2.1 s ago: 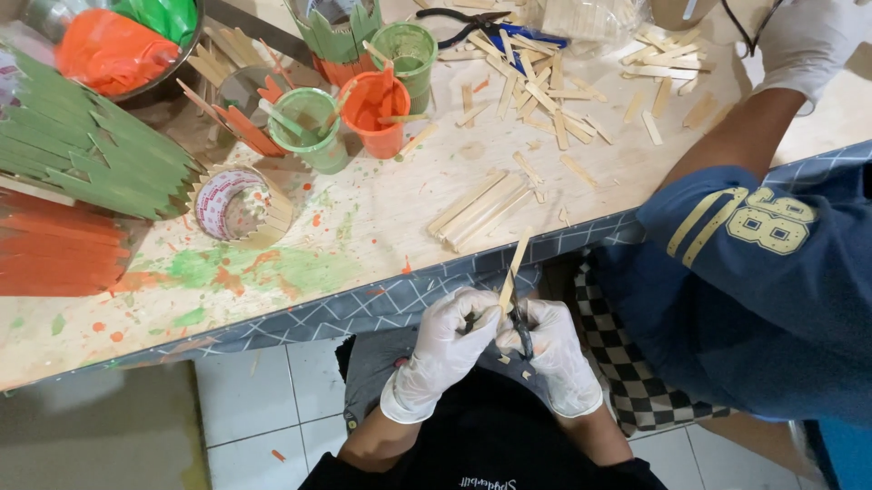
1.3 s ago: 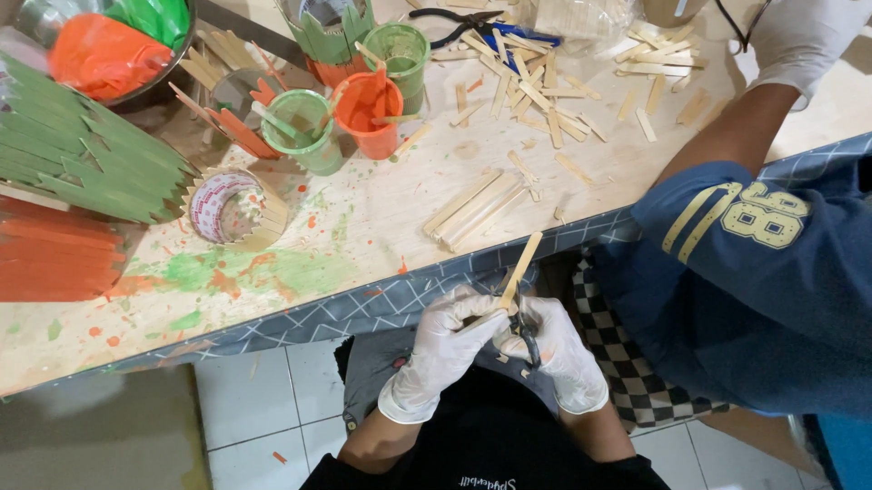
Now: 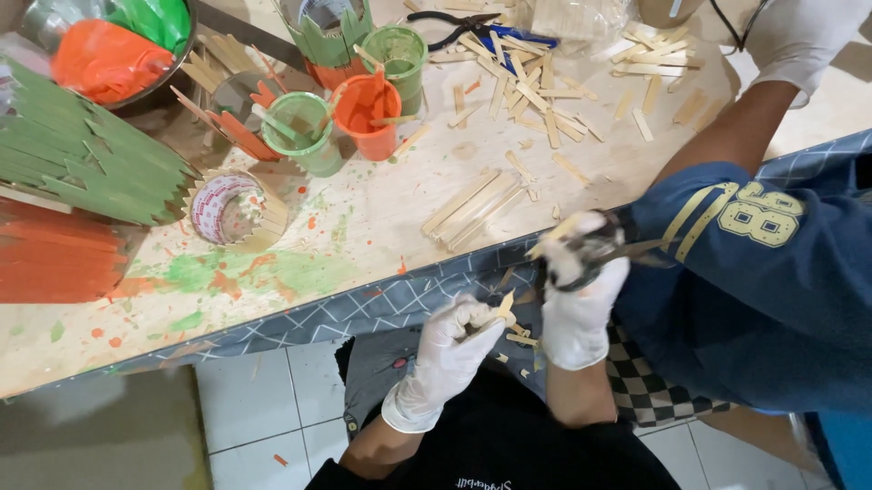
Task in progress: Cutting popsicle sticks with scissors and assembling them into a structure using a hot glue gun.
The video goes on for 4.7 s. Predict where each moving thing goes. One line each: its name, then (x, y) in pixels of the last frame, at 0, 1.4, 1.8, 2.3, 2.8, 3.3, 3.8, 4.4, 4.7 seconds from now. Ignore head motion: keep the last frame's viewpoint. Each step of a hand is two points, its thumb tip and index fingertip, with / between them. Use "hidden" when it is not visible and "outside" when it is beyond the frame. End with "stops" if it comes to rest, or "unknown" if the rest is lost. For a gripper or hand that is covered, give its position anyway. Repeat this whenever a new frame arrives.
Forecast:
black-handled scissors: (599, 253) (519, 325) (519, 325) (519, 325) (520, 324) (517, 321) (563, 300) (700, 160) (688, 79)
wooden popsicle stick: (552, 237) (485, 297) (485, 298) (486, 298) (487, 296) (485, 294) (488, 293) (659, 127) hidden
left hand: (499, 323)/(497, 323) (498, 298)/(492, 291) (498, 299)/(492, 293) (498, 299)/(493, 290) (498, 298)/(494, 289) (501, 296)/(496, 287) (500, 294)/(493, 285) (472, 278)/(484, 269) (465, 277)/(478, 267)
right hand: (512, 248)/(530, 209) (481, 340)/(494, 330) (481, 341)/(496, 328) (472, 341)/(487, 326) (483, 345)/(498, 329) (478, 339)/(493, 333) (516, 308)/(515, 288) (673, 137)/(689, 147) (694, 105)/(700, 95)

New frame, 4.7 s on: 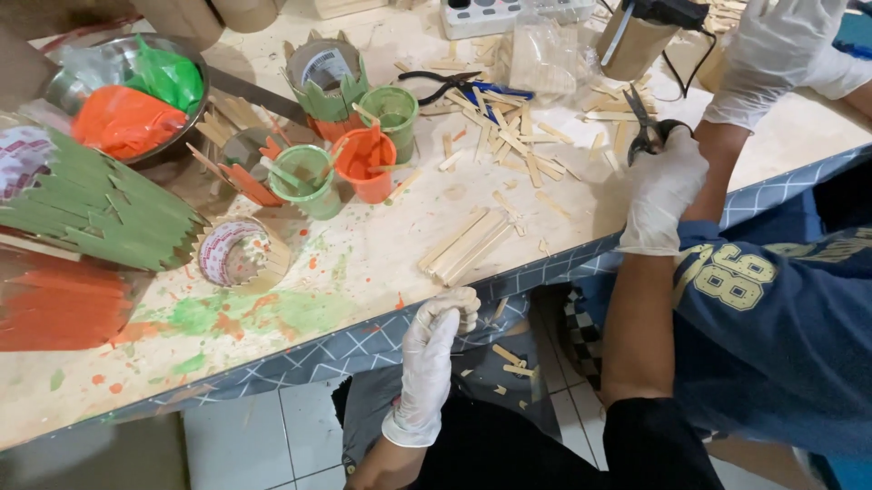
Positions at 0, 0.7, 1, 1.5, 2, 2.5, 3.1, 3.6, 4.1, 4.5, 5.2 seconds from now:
black-handled scissors: (647, 127) (579, 311) (552, 330) (550, 331) (550, 332) (547, 333) (547, 334) (530, 337) (523, 338) (516, 343) (510, 350)
wooden popsicle stick: hidden hidden hidden hidden hidden hidden (477, 245) (485, 247) (512, 301) (499, 304) (495, 310)
left hand: (456, 313)/(467, 304) (449, 265)/(445, 253) (455, 269)/(451, 256) (452, 269)/(450, 262) (450, 271)/(455, 260) (453, 274)/(455, 255) (446, 264)/(444, 252) (457, 280)/(457, 285) (492, 327)/(490, 327) (497, 330)/(497, 333) (497, 332)/(493, 334)
right hand: (656, 148)/(660, 139) (531, 294)/(551, 274) (516, 330)/(527, 303) (514, 334)/(527, 308) (511, 333)/(523, 308) (515, 338)/(524, 310) (516, 339)/(526, 312) (498, 362)/(509, 324) (490, 350)/(503, 342) (484, 360)/(497, 353) (477, 377)/(492, 369)

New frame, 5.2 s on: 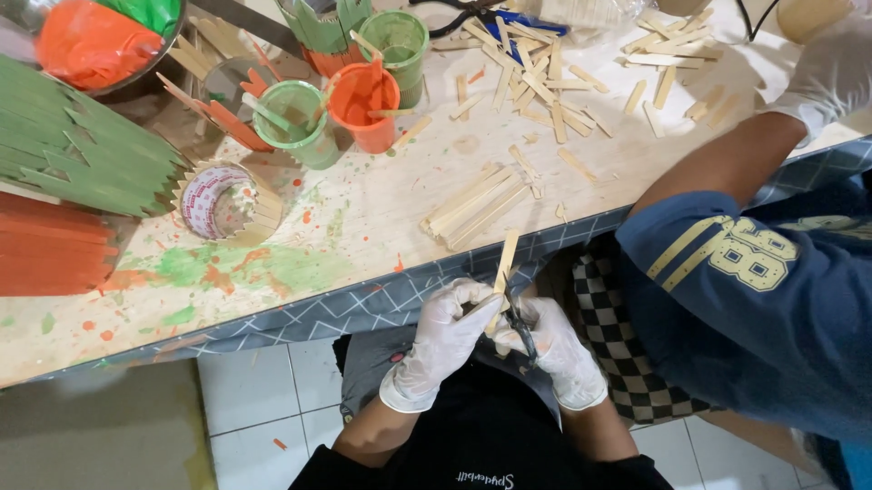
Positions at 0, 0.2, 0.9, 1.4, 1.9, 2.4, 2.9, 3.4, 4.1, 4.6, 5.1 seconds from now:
black-handled scissors: (515, 317) (515, 317) (518, 320) (522, 323) (517, 323) (511, 321) (566, 291) (516, 328) stops
wooden popsicle stick: (503, 276) (503, 276) (499, 284) (513, 280) (514, 273) (512, 274) (512, 281) (524, 278) (522, 276) stops
right hand: (478, 342)/(495, 335) (483, 334)/(497, 335) (484, 342)/(500, 342) (483, 354)/(494, 329) (478, 346)/(495, 330) (484, 343)/(493, 332) (535, 305)/(516, 258) (475, 338)/(493, 323) (477, 338)/(494, 325) stops

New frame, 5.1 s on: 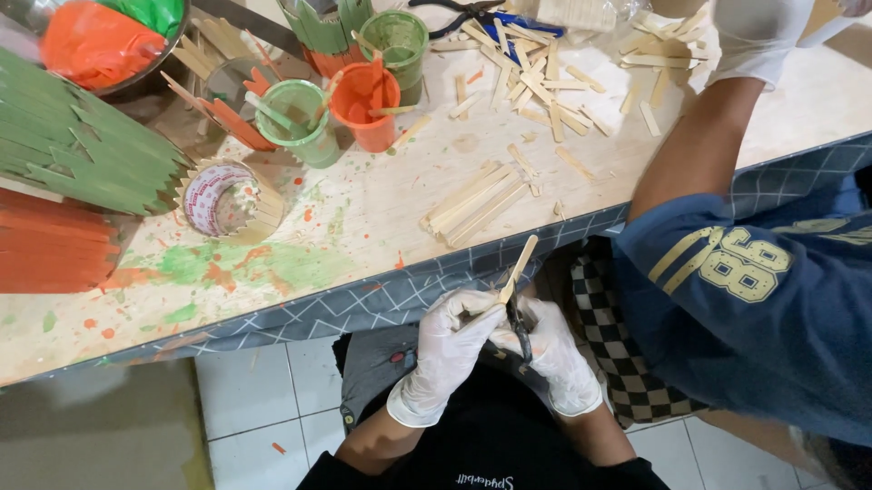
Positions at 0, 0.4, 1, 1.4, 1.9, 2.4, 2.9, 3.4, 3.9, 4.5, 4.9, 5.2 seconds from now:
black-handled scissors: (516, 321) (518, 319) (587, 278) (604, 311) (586, 301) (599, 288) (580, 285) (582, 285) (560, 286) (508, 336) (512, 331) (511, 340)
wooden popsicle stick: (518, 271) (510, 270) (522, 296) (533, 335) (508, 317) (508, 314) (513, 296) (513, 300) (498, 306) (500, 296) (501, 305) (494, 292)
left hand: (498, 302)/(491, 294) (501, 310)/(493, 300) (501, 326)/(505, 313) (505, 363)/(505, 381) (490, 339)/(487, 356) (455, 310)/(502, 328) (491, 326)/(496, 319) (486, 326)/(498, 363) (482, 335)/(473, 355) (472, 327)/(488, 355) (472, 337)/(451, 368) (473, 320)/(490, 353)
right hand: (478, 331)/(497, 326) (482, 324)/(503, 332) (522, 288)/(538, 269) (541, 327)/(548, 307) (528, 303)/(536, 288) (544, 277)/(550, 269) (521, 275)/(531, 269) (530, 284)/(536, 281) (495, 308)/(501, 290) (481, 354)/(500, 340) (484, 351)/(484, 333) (484, 363)/(492, 337)

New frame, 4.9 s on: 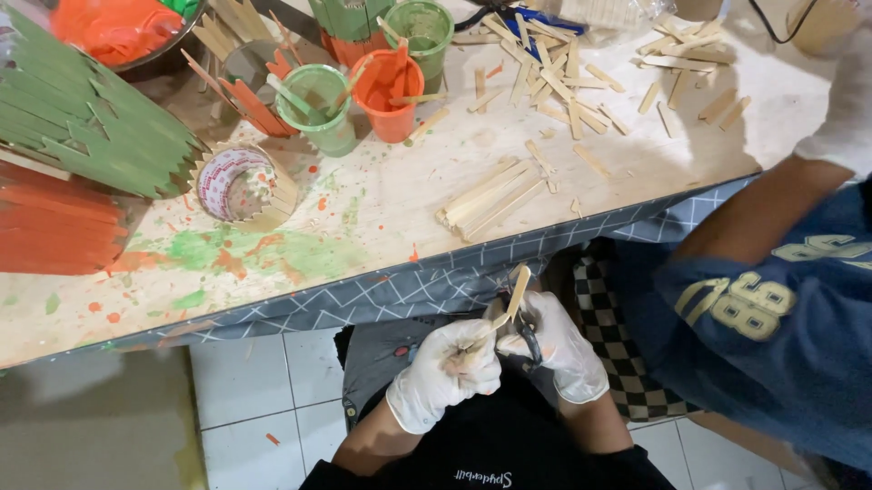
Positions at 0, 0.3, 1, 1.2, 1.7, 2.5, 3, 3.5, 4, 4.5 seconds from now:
black-handled scissors: (523, 324) (521, 333) (524, 327) (522, 326) (539, 310) (522, 331) (524, 332) (520, 330) (522, 333) (530, 312)
wooden popsicle stick: (515, 297) (509, 284) (524, 295) (523, 292) (503, 314) (504, 302) (510, 302) (505, 301) (507, 305) (497, 295)
left hand: (486, 328)/(464, 358) (487, 311)/(503, 344) (501, 324)/(500, 360) (501, 325)/(500, 357) (504, 317)/(491, 351) (497, 308)/(501, 325) (505, 309)/(510, 326) (497, 309)/(505, 322) (502, 312)/(508, 325) (486, 304)/(497, 315)
right hand: (495, 343)/(495, 325) (494, 355)/(501, 330) (498, 353)/(503, 350) (494, 353)/(508, 348) (524, 355)/(512, 358) (486, 344)/(507, 335) (491, 343)/(507, 343) (486, 345)/(502, 338) (491, 350)/(501, 345) (509, 335)/(498, 335)

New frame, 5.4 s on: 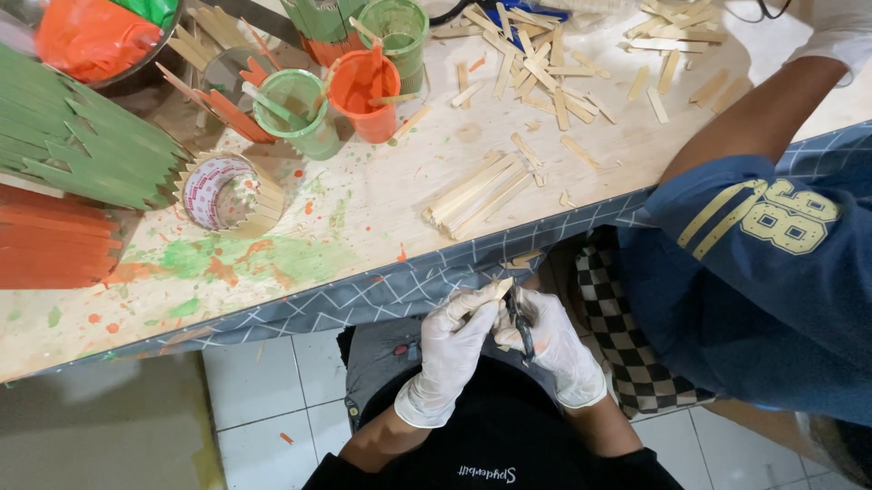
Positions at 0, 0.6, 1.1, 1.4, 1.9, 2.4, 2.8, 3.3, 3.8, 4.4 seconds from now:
black-handled scissors: (519, 317) (517, 319) (520, 320) (544, 295) (528, 315) (562, 295) (580, 287) (650, 135) (520, 319) (521, 320)
wooden popsicle stick: (499, 290) (500, 291) (502, 294) (494, 290) (482, 283) (492, 290) (533, 269) (641, 79) (646, 80) hidden
left hand: (496, 306)/(495, 286) (506, 308)/(502, 290) (502, 311)/(502, 304) (493, 301)/(492, 294) (481, 287)/(471, 284) (493, 290)/(485, 286) (482, 278)/(490, 258) (463, 284)/(470, 262) (447, 230)/(442, 205) (460, 216)/(453, 199)
right hand: (481, 333)/(499, 320) (488, 335)/(501, 324) (499, 328)/(507, 322) (525, 319)/(504, 289) (491, 338)/(501, 310) (514, 298)/(526, 279) (547, 228)/(561, 241) (626, 142)/(640, 144) (497, 343)/(486, 304) (499, 340)/(495, 325)

